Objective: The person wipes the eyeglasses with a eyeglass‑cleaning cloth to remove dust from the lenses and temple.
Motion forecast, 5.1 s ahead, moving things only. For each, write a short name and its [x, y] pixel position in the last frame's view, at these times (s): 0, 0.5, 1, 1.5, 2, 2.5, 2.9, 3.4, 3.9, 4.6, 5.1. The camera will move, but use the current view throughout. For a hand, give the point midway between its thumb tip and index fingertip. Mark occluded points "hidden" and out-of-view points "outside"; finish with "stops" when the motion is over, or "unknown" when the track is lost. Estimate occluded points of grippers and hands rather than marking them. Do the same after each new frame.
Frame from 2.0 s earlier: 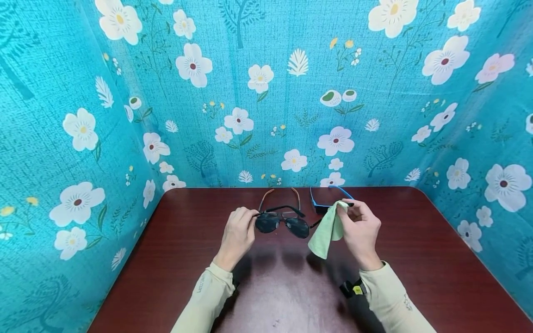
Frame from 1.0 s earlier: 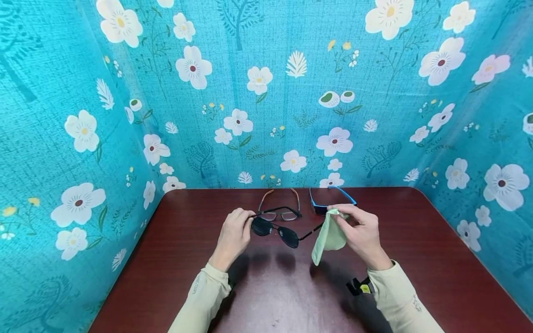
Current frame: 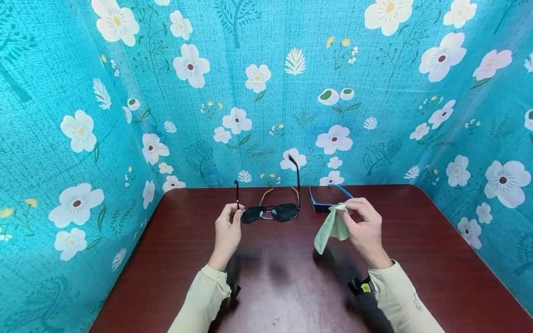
black aviator sunglasses: [270, 213] [275, 212] [281, 207] [287, 215] [286, 217] [289, 218] [277, 221] [274, 215] [285, 226] [281, 221] [283, 228]
light green cleaning cloth: [331, 228] [310, 235] [295, 237] [301, 231] [312, 234] [303, 235] [294, 233] [301, 238] [307, 239] [304, 249] [298, 255]
left hand: [247, 209] [257, 213] [265, 217] [267, 219] [261, 215] [268, 220] [276, 221] [275, 220] [262, 213] [256, 212] [258, 216]
right hand: [344, 209] [324, 217] [312, 218] [325, 210] [328, 211] [319, 213] [309, 214] [313, 218] [320, 214] [317, 221] [313, 222]

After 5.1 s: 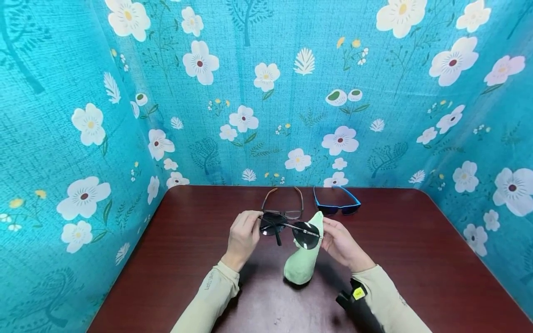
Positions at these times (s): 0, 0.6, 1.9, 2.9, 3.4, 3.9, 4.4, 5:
black aviator sunglasses: [289, 228] [293, 222] [244, 209] [208, 211] [188, 209] [185, 209] stops
light green cleaning cloth: [303, 255] [302, 250] [332, 246] [348, 238] [347, 237] [347, 237] [343, 234] [335, 233]
left hand: [264, 215] [267, 215] [230, 204] [207, 215] [206, 216] [207, 215] [205, 213] [229, 211]
right hand: [319, 222] [322, 218] [340, 220] [361, 213] stops

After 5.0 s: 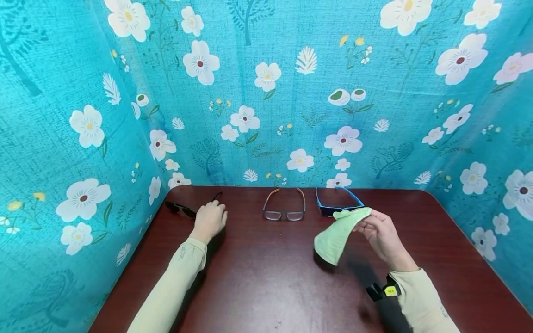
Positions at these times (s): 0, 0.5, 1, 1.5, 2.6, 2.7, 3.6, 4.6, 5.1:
light green cleaning cloth: [336, 236] [339, 236] [346, 240] [341, 236] [343, 235] [344, 233] [334, 230] [314, 239] [308, 236]
clear-lens eyeglasses with orange temples: [284, 216] [284, 216] [284, 216] [283, 216] [285, 189] [285, 190] [296, 202] [302, 210] [298, 209]
left hand: [230, 212] [253, 219] [268, 212] [268, 215] [267, 196] [267, 197] [276, 204] [290, 208] [290, 208]
right hand: [363, 214] [355, 220] [354, 212] [356, 208] [355, 209] [357, 207] [341, 208] [312, 208] [308, 212]

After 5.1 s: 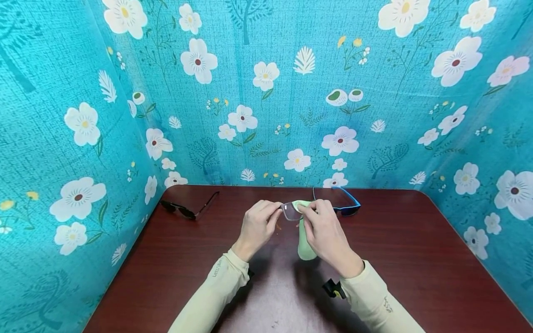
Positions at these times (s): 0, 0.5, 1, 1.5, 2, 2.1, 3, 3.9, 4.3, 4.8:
light green cleaning cloth: [306, 236] [300, 236] [297, 202] [301, 199] [304, 203] [303, 205] [298, 207] [295, 206] [295, 200] [309, 248]
left hand: [287, 208] [287, 207] [286, 206] [286, 206] [284, 206] [285, 208] [284, 209] [281, 209] [277, 205] [273, 204]
right hand: [306, 212] [300, 210] [292, 214] [301, 214] [302, 218] [300, 219] [296, 222] [292, 220] [298, 215] [316, 211]

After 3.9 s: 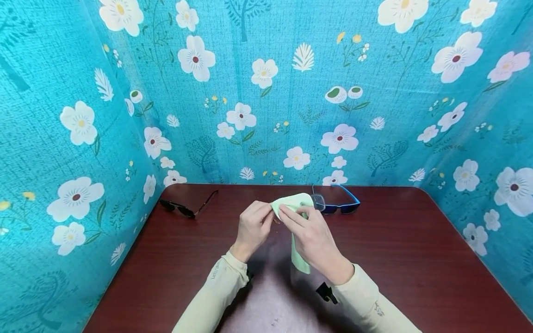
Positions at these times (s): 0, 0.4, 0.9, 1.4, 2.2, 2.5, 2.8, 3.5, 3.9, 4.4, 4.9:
light green cleaning cloth: [294, 204] [295, 199] [309, 247] [334, 222] [314, 219] [315, 229] [319, 228] [312, 226] [316, 229] [316, 226] [320, 228]
left hand: [280, 208] [276, 204] [272, 202] [269, 205] [277, 208] [276, 212] [273, 208] [280, 210] [278, 208] stops
right hand: [292, 218] [297, 213] [315, 210] [349, 195] [313, 211] [313, 209] [323, 206] [311, 212] [322, 206] [321, 211] [327, 208]

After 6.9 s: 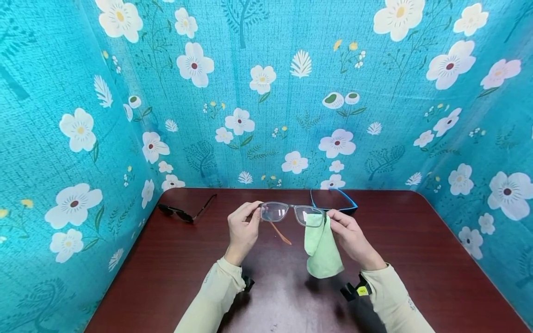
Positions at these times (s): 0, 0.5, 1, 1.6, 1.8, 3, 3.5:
light green cleaning cloth: [321, 246] [320, 250] [326, 245] [329, 246] [328, 247] [334, 246] [339, 241]
clear-lens eyeglasses with orange temples: [291, 211] [285, 207] [293, 213] [294, 216] [289, 211] [277, 200] [280, 200]
left hand: [267, 205] [262, 205] [272, 212] [273, 215] [270, 213] [260, 204] [265, 210]
right hand: [329, 222] [328, 230] [332, 222] [332, 225] [332, 226] [338, 225] [344, 220]

